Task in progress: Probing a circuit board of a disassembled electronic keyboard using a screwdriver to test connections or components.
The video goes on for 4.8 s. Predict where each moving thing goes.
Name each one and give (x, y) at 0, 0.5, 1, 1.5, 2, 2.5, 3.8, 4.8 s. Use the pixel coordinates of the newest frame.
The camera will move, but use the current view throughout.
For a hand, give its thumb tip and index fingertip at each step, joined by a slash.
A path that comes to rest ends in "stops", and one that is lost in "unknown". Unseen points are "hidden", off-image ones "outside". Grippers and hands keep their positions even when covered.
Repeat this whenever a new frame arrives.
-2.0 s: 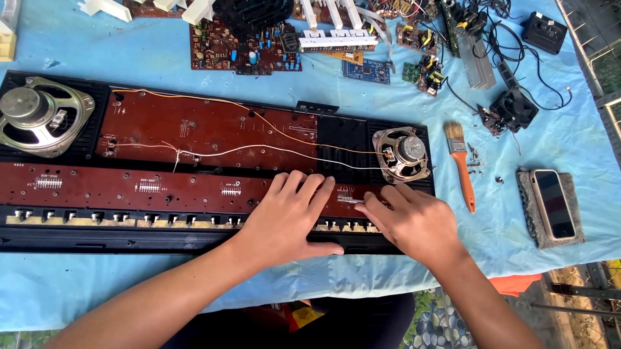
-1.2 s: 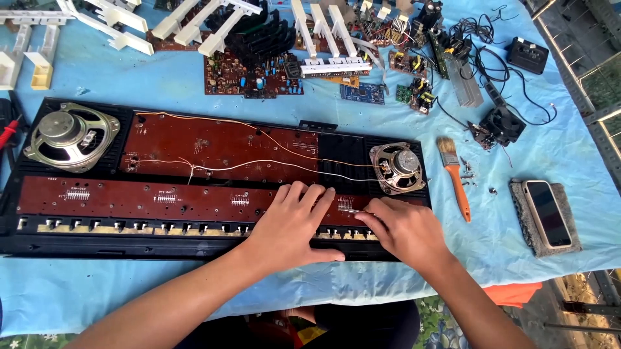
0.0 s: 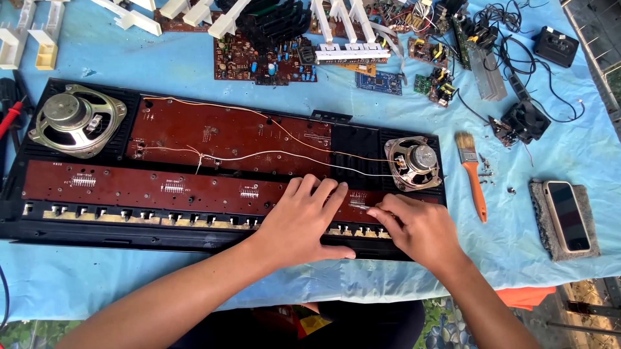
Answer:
clear-handled tester screwdriver: (363, 207) (365, 202) (366, 202) (365, 200) (476, 170) (484, 223) (411, 205) (407, 199)
left hand: (351, 254)/(343, 189) (351, 254)/(343, 189) (351, 255)/(344, 190) (351, 256)/(344, 191) (354, 256)/(344, 194) (361, 260)/(347, 193) (355, 236)/(343, 184) (355, 234)/(342, 184)
right hand: (375, 210)/(385, 217) (376, 204)/(388, 215) (375, 200)/(387, 217) (374, 197)/(384, 215) (467, 189)/(473, 186) (482, 225)/(503, 195) (373, 176)/(367, 196) (372, 172)/(370, 198)

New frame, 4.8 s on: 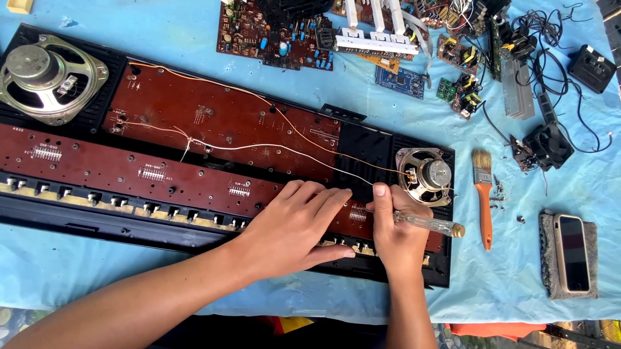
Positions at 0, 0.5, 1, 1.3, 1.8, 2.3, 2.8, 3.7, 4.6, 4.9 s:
clear-handled tester screwdriver: (415, 221) (421, 215) (421, 215) (417, 215) (422, 218) (471, 266) (412, 290) (359, 243) stops
left hand: (353, 253)/(346, 195) (352, 253)/(348, 196) (351, 252)/(347, 197) (351, 253)/(347, 196) (350, 253)/(347, 196) (351, 252)/(349, 197) (350, 249)/(342, 195) (345, 248)/(344, 196) (341, 244)/(344, 195) (342, 243)/(344, 196)
right hand: (381, 186)/(374, 212) (388, 179)/(369, 212) (390, 178)/(370, 209) (387, 179)/(369, 212) (392, 181)/(372, 214) (486, 219)/(433, 211) (385, 251)/(392, 241) (360, 220)/(368, 227) (358, 220)/(365, 226) (359, 219)/(366, 220)

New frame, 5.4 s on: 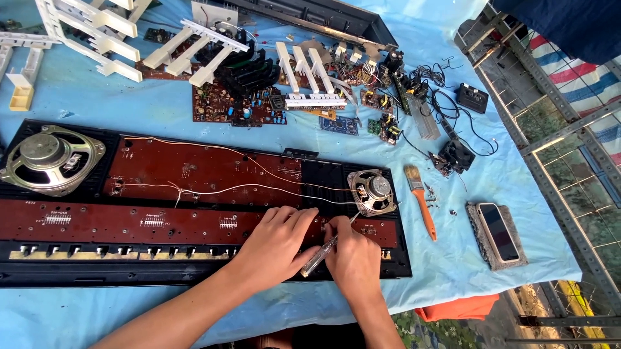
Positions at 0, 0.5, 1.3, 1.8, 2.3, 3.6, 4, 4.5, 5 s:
clear-handled tester screwdriver: (327, 248) (328, 246) (330, 244) (329, 247) (330, 243) (330, 244) (334, 241) (344, 248) (334, 246)
right hand: (329, 230)/(333, 234) (332, 231)/(335, 230) (328, 224)/(334, 227) (327, 230)/(331, 231) (330, 227)/(332, 230) (327, 226)/(333, 232) (330, 223)/(336, 230) (338, 222)/(338, 223) (331, 224)/(333, 226)

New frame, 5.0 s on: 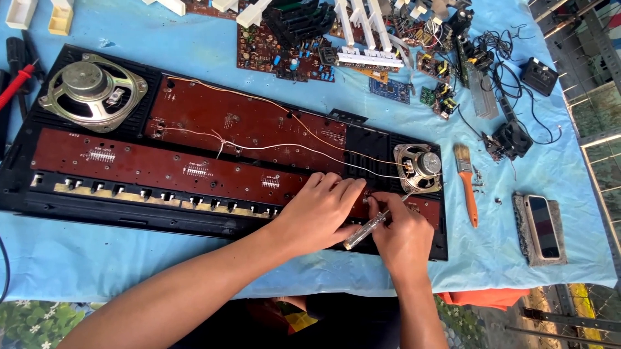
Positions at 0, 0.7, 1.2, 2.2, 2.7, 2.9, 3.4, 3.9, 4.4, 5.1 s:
clear-handled tester screwdriver: (375, 223) (372, 218) (368, 218) (392, 228) (439, 224) (436, 222) (436, 225) (434, 225) (427, 224) (422, 223)
left hand: (359, 227)/(361, 185) (354, 226)/(361, 186) (346, 224)/(362, 187) (356, 227)/(362, 186) (358, 223)/(369, 199) (351, 213)/(371, 201) (357, 211)/(365, 200) (357, 206)/(359, 195) (361, 210)/(362, 192) (367, 207)/(367, 194)
right hand: (374, 199)/(377, 203) (372, 204)/(374, 208) (371, 203)/(372, 208) (384, 208)/(385, 205) (442, 188)/(437, 178) (430, 188)/(431, 179) (432, 189)/(432, 184) (431, 198)/(430, 190) (427, 200)/(425, 195) (420, 197)/(417, 195)

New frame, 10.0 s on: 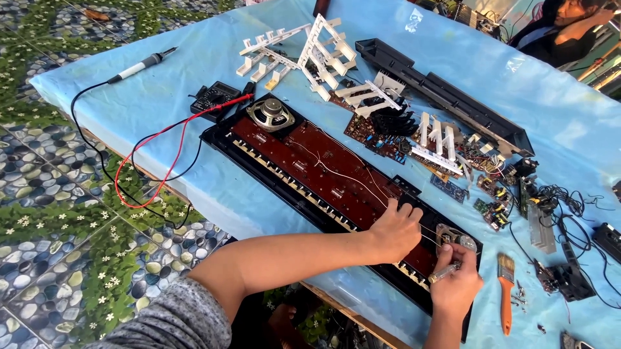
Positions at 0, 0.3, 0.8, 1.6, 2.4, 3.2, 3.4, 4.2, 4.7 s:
left hand: (401, 244)/(405, 233) (410, 240)/(409, 235) (408, 239)/(409, 231) (411, 241)/(410, 235) (411, 239)/(414, 233) (407, 238)/(408, 234) (409, 239)/(409, 234) (411, 239)/(414, 229) (392, 219)/(389, 220)

